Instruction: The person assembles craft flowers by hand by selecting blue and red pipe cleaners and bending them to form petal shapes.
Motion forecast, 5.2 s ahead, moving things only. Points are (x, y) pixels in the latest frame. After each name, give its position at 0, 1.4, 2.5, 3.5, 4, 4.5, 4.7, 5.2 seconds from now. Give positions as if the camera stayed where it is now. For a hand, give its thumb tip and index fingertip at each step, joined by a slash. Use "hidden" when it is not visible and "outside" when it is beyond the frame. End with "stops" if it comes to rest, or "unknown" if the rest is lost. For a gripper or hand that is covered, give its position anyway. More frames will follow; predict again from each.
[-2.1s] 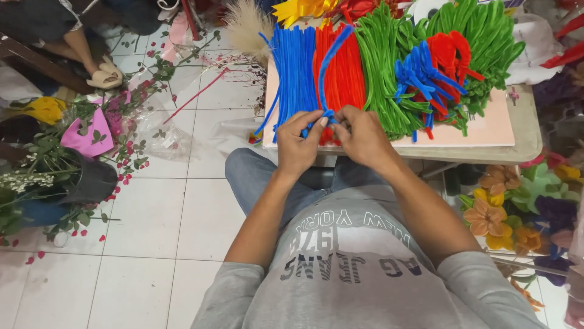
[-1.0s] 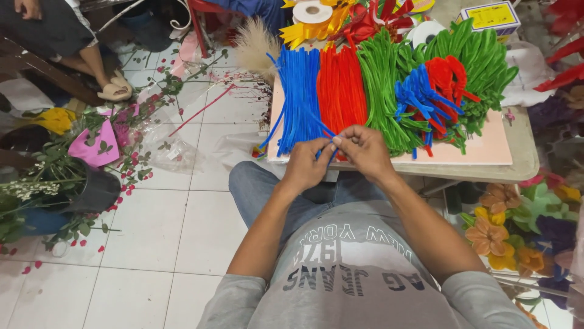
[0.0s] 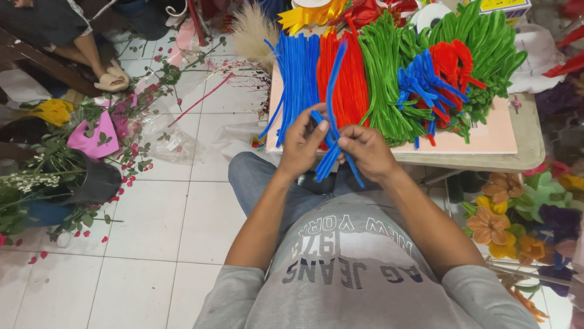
left hand: (324, 124)/(323, 105) (329, 128)/(331, 121) (329, 131)/(331, 123) (333, 135)/(334, 128) (324, 126)/(327, 124) (326, 125)/(328, 119) (323, 121)/(326, 118) (321, 123)/(320, 118)
right hand: (339, 140)/(340, 142) (338, 145)/(341, 145) (342, 136)/(345, 138) (344, 137)/(346, 137) (339, 142)/(340, 139) (344, 138)/(346, 136) (342, 138)/(344, 136) (345, 131)/(348, 130)

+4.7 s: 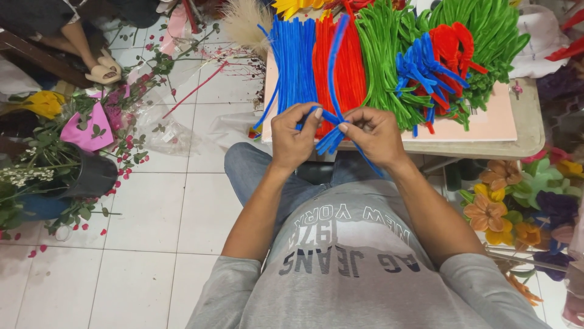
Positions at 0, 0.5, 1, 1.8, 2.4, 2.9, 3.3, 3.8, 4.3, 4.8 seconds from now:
twisted blue pipe cleaner bundle: (338, 123) (340, 120) (332, 117) (337, 123) (338, 125) (335, 129) (334, 132) (323, 130) (348, 149) (337, 127)
left hand: (320, 110)/(323, 106) (318, 112)/(317, 107) (329, 113)/(329, 107) (332, 119)/(332, 124) (338, 127)/(337, 132) (340, 129)/(339, 138) (336, 126)/(338, 133) (318, 124)/(322, 130) (347, 151)/(342, 163) (335, 120)/(342, 131)
right hand: (340, 128)/(342, 125) (343, 120)/(346, 119) (332, 123)/(333, 120) (341, 123)/(341, 118) (345, 128)/(343, 118) (342, 133)/(339, 126) (341, 132)/(345, 129) (380, 124)/(378, 112) (375, 75)/(367, 66) (364, 113)/(355, 97)

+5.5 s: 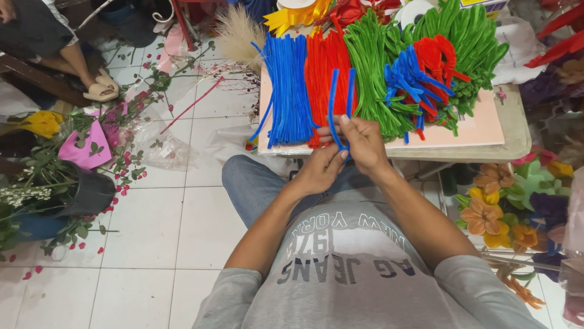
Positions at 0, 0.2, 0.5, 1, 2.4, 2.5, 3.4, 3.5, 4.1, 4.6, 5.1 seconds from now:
twisted blue pipe cleaner bundle: (343, 147) (343, 149) (344, 148) (349, 133) (349, 135) (349, 135) (342, 130) (340, 128) (330, 126) (330, 126) (328, 134)
left hand: (346, 150)/(343, 168) (346, 152)/(342, 171) (349, 157)/(343, 173) (343, 138)/(347, 157) (346, 142)/(350, 142) (345, 144)/(350, 145) (335, 136)/(338, 137) (332, 135)/(335, 135) (324, 128)/(328, 127) (326, 130)/(327, 128) (325, 140)/(328, 137)
right hand: (336, 113)/(322, 120) (339, 116)/(324, 118) (338, 115)/(325, 118) (362, 87)/(349, 94) (345, 122)/(341, 131) (345, 123)/(340, 129) (345, 116)/(344, 125) (346, 115)/(345, 125) (342, 121)/(341, 128) (333, 129)/(336, 129) (337, 131)/(355, 86)

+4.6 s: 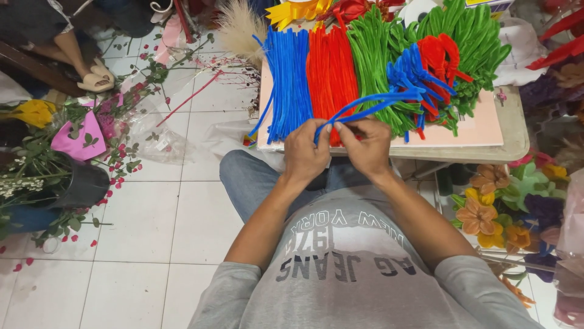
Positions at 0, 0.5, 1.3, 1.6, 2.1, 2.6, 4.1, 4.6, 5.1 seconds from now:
twisted blue pipe cleaner bundle: (331, 122) (330, 129) (338, 133) (327, 113) (334, 132) stops
left hand: (327, 125)/(328, 123) (326, 135)/(329, 133) (338, 138)/(341, 135) (324, 119)/(327, 116) (330, 132)/(333, 130) (338, 136)/(342, 134) (336, 138)/(338, 140) (336, 138)/(340, 140) (331, 138)/(338, 139)
right hand: (335, 124)/(337, 124) (339, 126)/(358, 81) (338, 123)/(353, 145) (346, 144)/(346, 139) (336, 130)/(350, 143) (336, 122)/(350, 137) (324, 117)/(325, 129) (380, 80)/(356, 83) (327, 115)/(321, 123)

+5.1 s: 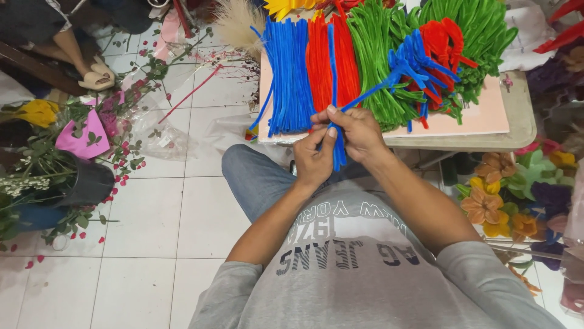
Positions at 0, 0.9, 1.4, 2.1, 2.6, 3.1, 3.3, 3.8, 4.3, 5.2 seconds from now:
twisted blue pipe cleaner bundle: (336, 126) (336, 123) (335, 122) (341, 122) (339, 124) (342, 118) (337, 114) (333, 115) (338, 116) (337, 125)
left hand: (332, 131)/(339, 131) (332, 127)/(330, 117) (333, 135)/(331, 129) (330, 139)/(335, 134) (330, 139)/(333, 136) (332, 131)/(338, 140) (326, 124)/(334, 135) (333, 131)/(333, 131) (329, 134)/(327, 134) (335, 143)/(341, 145)
right hand: (328, 108)/(321, 116) (331, 133)/(331, 124) (331, 128)/(332, 121) (334, 126)/(339, 128) (331, 126)/(336, 130) (341, 108)/(344, 122) (335, 118)/(333, 112) (337, 129)/(335, 117) (338, 129)/(334, 118) (330, 134)/(334, 133)

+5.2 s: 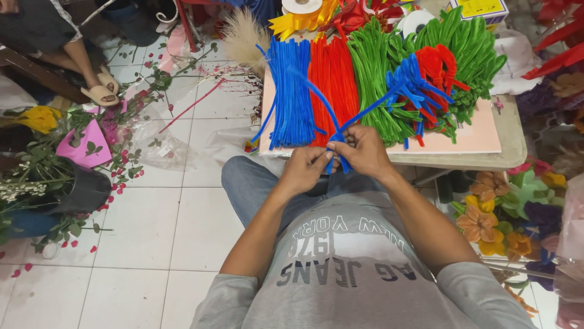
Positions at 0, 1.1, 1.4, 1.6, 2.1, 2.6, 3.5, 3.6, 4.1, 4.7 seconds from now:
twisted blue pipe cleaner bundle: (338, 138) (335, 133) (327, 146) (324, 140) (332, 139) stops
left hand: (336, 155)/(341, 157) (332, 149)/(334, 162) (334, 146)/(335, 143) (330, 138)/(332, 134) (335, 140)/(334, 133) (330, 139)/(328, 127) (333, 144)/(333, 130) (331, 149)/(331, 139) (333, 142)/(333, 137) (331, 142)/(332, 135)
right hand: (331, 146)/(335, 146) (339, 138)/(333, 134) (330, 155)/(329, 133) (331, 157)/(329, 145) (334, 146)/(337, 142) (336, 146)/(335, 138) (336, 144)/(336, 142) (341, 140)/(341, 139) (336, 147)/(336, 137) (333, 149)/(334, 141)

